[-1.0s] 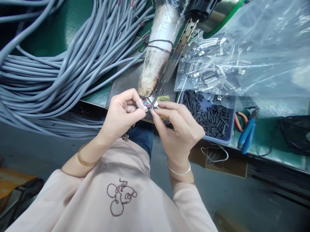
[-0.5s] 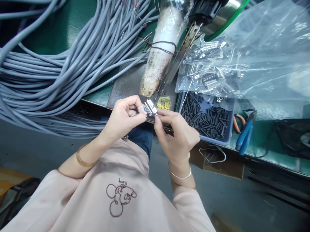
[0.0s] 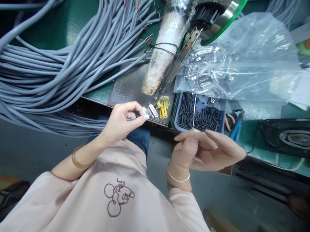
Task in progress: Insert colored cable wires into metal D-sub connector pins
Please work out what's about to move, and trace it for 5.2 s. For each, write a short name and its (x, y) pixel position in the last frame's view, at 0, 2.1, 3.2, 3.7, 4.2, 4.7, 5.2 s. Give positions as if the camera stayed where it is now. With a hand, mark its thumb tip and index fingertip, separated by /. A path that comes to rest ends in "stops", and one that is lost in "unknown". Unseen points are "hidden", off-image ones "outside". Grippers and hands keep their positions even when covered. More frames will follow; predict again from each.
gray cable with attached D-sub connector: (149, 113) (149, 124) (149, 128) (146, 134) (120, 142) stops
gray cable with colored wire ends: hidden hidden hidden hidden hidden (83, 70) (107, 93)
left hand: (148, 119)/(141, 120) (146, 129)/(145, 123) (144, 131)/(145, 137) (142, 137)/(145, 142) (121, 78)/(112, 74) (92, 70)/(79, 71) unknown

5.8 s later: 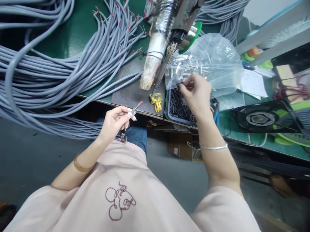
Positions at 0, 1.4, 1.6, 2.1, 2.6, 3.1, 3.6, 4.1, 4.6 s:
gray cable with colored wire ends: (134, 110) (150, 113) (151, 114) (152, 116) (151, 117) (151, 116) (141, 106) (143, 101) (143, 100)
metal D-sub connector: hidden (162, 106) (160, 107) (154, 108) (154, 108) (153, 108) (152, 106) (153, 101) (153, 100)
left hand: (135, 116)/(132, 116) (160, 114)/(147, 115) (159, 116)/(148, 117) (162, 121)/(149, 119) (162, 121)/(150, 120) (161, 118)/(150, 118) (148, 109)/(141, 110) (150, 103)/(142, 105) (147, 103)/(142, 103)
right hand: (178, 86)/(182, 88) (166, 113)/(164, 113) (161, 113)/(160, 114) (155, 114)/(155, 115) (155, 116)/(154, 117) (154, 117)/(155, 119) (155, 113)/(156, 116) (154, 108)/(155, 111) (154, 107)/(154, 111)

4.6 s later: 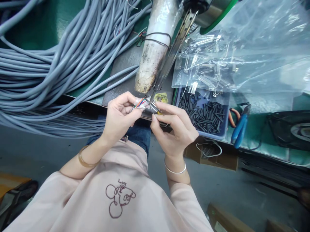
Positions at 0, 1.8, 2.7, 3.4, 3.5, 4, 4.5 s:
gray cable with colored wire ends: (139, 105) (136, 115) (142, 117) (138, 109) (138, 109) (137, 107) (138, 110)
metal D-sub connector: (152, 106) (151, 111) (153, 114) (150, 106) stops
left hand: (144, 109)/(136, 109) (145, 114)/(138, 115) (149, 123)/(139, 117) (149, 111)/(139, 111) (149, 110)/(138, 111) (148, 108)/(139, 109) (145, 112)/(141, 113)
right hand: (153, 115)/(152, 121) (184, 132)/(210, 126) (157, 122)/(158, 124) (153, 117)/(153, 121) stops

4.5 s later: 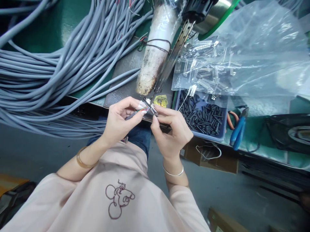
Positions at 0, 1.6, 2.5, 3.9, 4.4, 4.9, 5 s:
gray cable with colored wire ends: (139, 111) (146, 125) (149, 128) (137, 122) (139, 115) (138, 110) (138, 109)
metal D-sub connector: (151, 107) (161, 125) (159, 134) (148, 122) (150, 113) (151, 105) (151, 105)
left hand: (146, 113)/(142, 114) (151, 132)/(143, 120) (153, 136)/(151, 133) (144, 125)/(136, 124) (145, 118)/(138, 119) (144, 110)/(141, 112) (144, 109)/(142, 112)
right hand: (153, 116)/(154, 124) (178, 134)/(171, 132) (165, 127)/(161, 118) (181, 134)/(188, 134) (154, 122)/(153, 129) (154, 114)/(154, 122) (153, 114)/(153, 121)

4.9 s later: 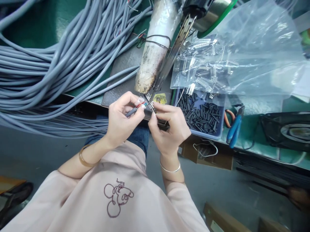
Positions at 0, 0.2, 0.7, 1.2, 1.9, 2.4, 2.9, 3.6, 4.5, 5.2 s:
gray cable with colored wire ends: (137, 108) (137, 107) (138, 112) (137, 108) (140, 114) (141, 119) (142, 117) (140, 116) (139, 110) (138, 107)
metal D-sub connector: (150, 104) (150, 103) (149, 105) (150, 102) (149, 112) (153, 119) (150, 112) (148, 111) (147, 105) (147, 102)
left hand: (143, 108)/(140, 111) (143, 107)/(141, 110) (143, 113)/(141, 115) (143, 109)/(142, 113) (143, 120)/(143, 116) (147, 122)/(141, 121) (147, 124)/(142, 121) (144, 121)/(138, 117) (144, 113)/(136, 113) (144, 109)/(137, 108)
right hand: (153, 112)/(153, 121) (152, 112)/(152, 120) (153, 114)/(152, 121) (151, 111)/(151, 117) (158, 118)/(159, 120) (158, 125)/(160, 128) (153, 120)/(152, 123) (153, 119)/(153, 123) (151, 116)/(152, 122) (151, 112)/(151, 119)

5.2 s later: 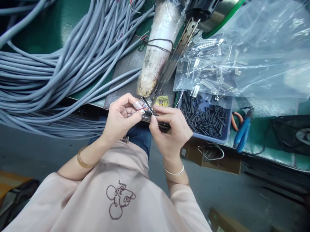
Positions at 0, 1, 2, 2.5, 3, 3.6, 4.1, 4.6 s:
metal D-sub connector: (149, 106) (151, 112) (151, 108) (152, 109) (151, 108) (150, 107) (151, 106) (150, 114)
left hand: (145, 112)/(139, 112) (147, 117)/(141, 116) (149, 108)/(138, 109) (147, 115)/(141, 114) (147, 110)/(141, 110) (150, 108)/(137, 110) (150, 105)/(135, 109) (150, 116)/(141, 117)

